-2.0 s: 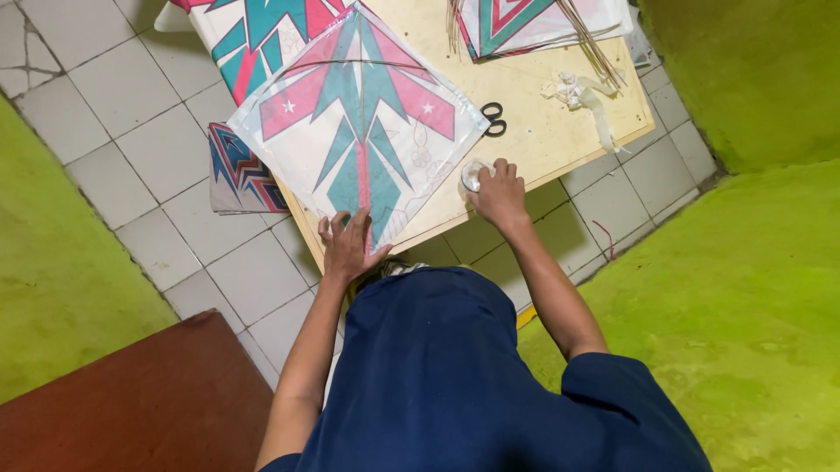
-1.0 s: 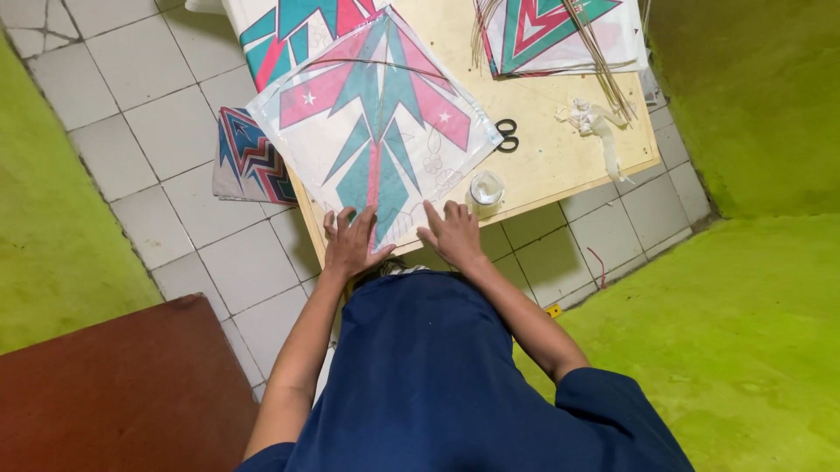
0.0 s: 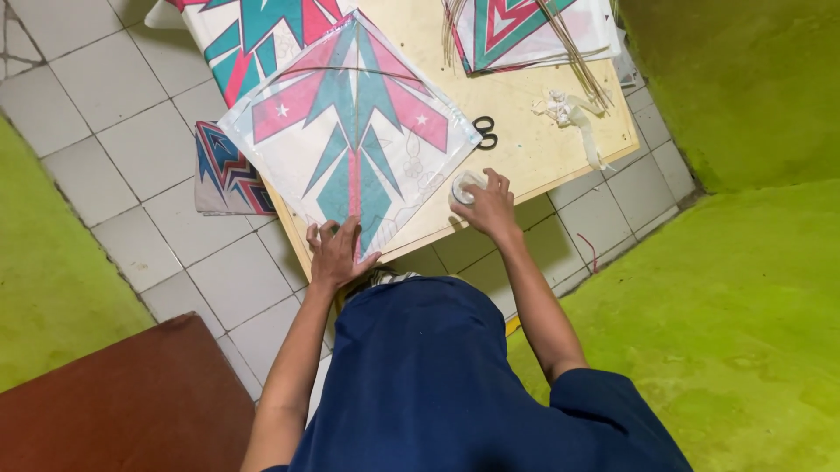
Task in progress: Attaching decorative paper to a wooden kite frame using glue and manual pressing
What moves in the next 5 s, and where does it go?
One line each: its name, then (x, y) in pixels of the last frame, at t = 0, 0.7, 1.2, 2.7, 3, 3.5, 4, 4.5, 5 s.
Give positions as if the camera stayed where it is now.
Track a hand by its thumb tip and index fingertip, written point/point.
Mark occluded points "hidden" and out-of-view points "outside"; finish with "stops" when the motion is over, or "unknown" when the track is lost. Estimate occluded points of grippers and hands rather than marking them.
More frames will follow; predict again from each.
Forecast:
right hand: (450, 207)/(465, 192) (457, 200)/(470, 184) (410, 223)/(416, 199) (462, 210)/(476, 196) (455, 208)/(464, 194) (462, 201)/(472, 195) (423, 217)/(426, 197) (410, 221)/(415, 199) (405, 232)/(409, 208)

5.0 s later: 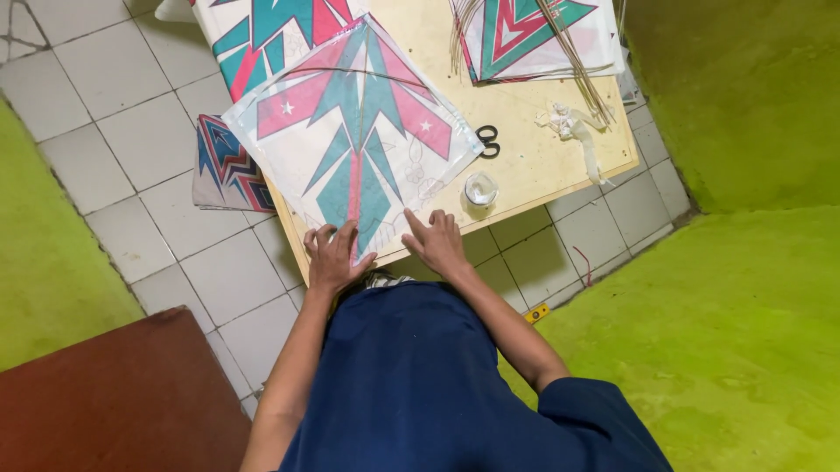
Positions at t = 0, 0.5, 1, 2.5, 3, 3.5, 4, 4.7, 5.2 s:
right hand: (403, 237)/(407, 213) (461, 203)/(473, 192) (462, 205)/(475, 201) (436, 209)/(444, 197) (419, 213)/(429, 192) (411, 220)/(425, 199) (406, 227)/(417, 207) (416, 212)/(424, 195) (410, 223)/(417, 204)

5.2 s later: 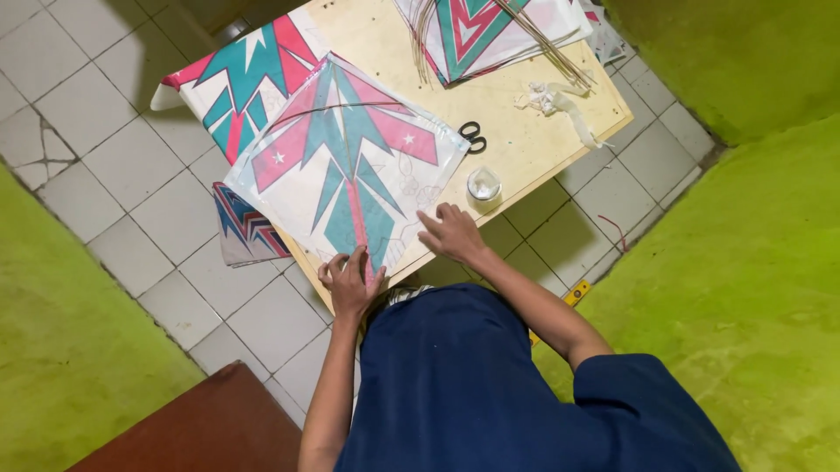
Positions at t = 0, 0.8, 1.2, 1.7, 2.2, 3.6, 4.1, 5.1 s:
white kite with pink and teal pattern: (349, 168) (347, 167) (346, 166) (349, 168) (347, 167) (336, 197) stops
left hand: (384, 267)/(364, 247) (384, 267)/(362, 246) (364, 242)/(351, 231) (359, 233)/(342, 215) (361, 240)/(336, 223) (379, 245)/(360, 217) stops
right hand: (415, 233)/(419, 214) (445, 217)/(441, 200) (476, 208)/(480, 193) (476, 208)/(480, 198) (479, 208)/(483, 191) (442, 238)/(422, 220) (444, 239)/(421, 227) (485, 205)/(489, 188)

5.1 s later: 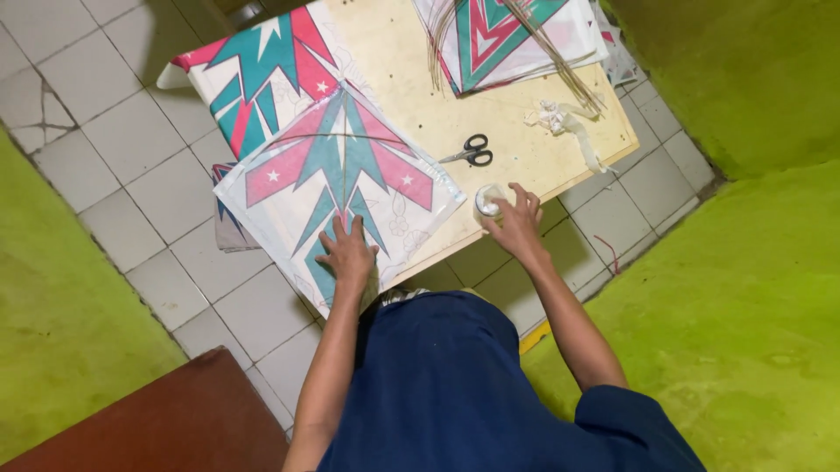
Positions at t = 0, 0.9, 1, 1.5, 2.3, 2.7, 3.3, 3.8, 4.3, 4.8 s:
right hand: (485, 221)/(491, 204) (483, 218)/(488, 212) (484, 218)/(487, 210) (483, 219)/(487, 212) (446, 243)/(446, 226) (435, 241)/(435, 219) (438, 243)/(434, 216) (443, 244)/(437, 215) (470, 225)/(480, 212) (477, 223)/(482, 216)

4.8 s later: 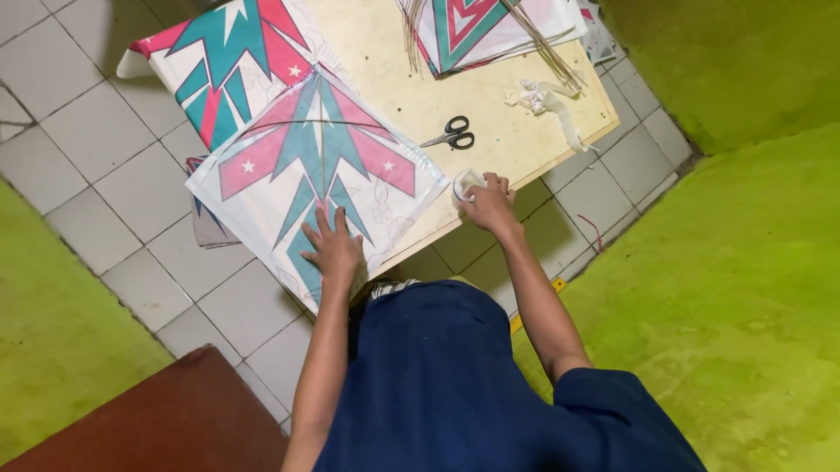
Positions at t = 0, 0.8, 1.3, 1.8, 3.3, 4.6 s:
small clear jar of white glue: (467, 187) (457, 184) (471, 165) stops
left hand: (360, 239)/(342, 211) (360, 240)/(342, 211) (360, 241)/(342, 212) (360, 240)/(342, 212) (360, 240)/(342, 212) (307, 219)/(301, 199)
right hand: (461, 206)/(466, 199) (445, 199)/(463, 186) (467, 182)/(487, 169) (441, 213)/(433, 186) (449, 211)/(437, 196) (442, 228)/(448, 210)

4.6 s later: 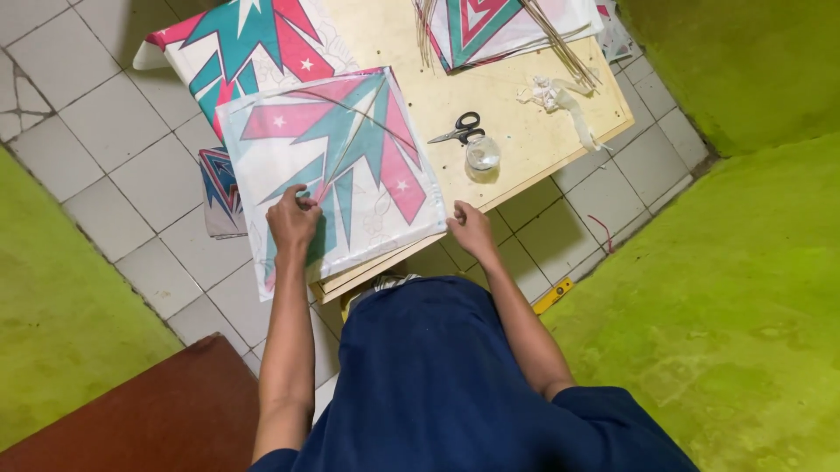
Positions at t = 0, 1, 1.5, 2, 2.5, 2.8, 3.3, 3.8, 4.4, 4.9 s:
small clear jar of white glue: (482, 157) (482, 157) (482, 157) (482, 157) (472, 168) stops
left hand: (312, 211)/(307, 191) (409, 235)/(414, 220) (411, 239)/(410, 233) (410, 240)/(410, 232) (410, 239)/(410, 224) stops
right hand: (448, 222)/(455, 205) (444, 235)/(436, 203) (438, 232)/(437, 225) (445, 226)/(458, 214) (470, 187)/(473, 174) (465, 192)/(470, 182) (465, 190)/(470, 174) (462, 190)/(467, 178) (462, 189)/(471, 166) (454, 252)/(438, 225)

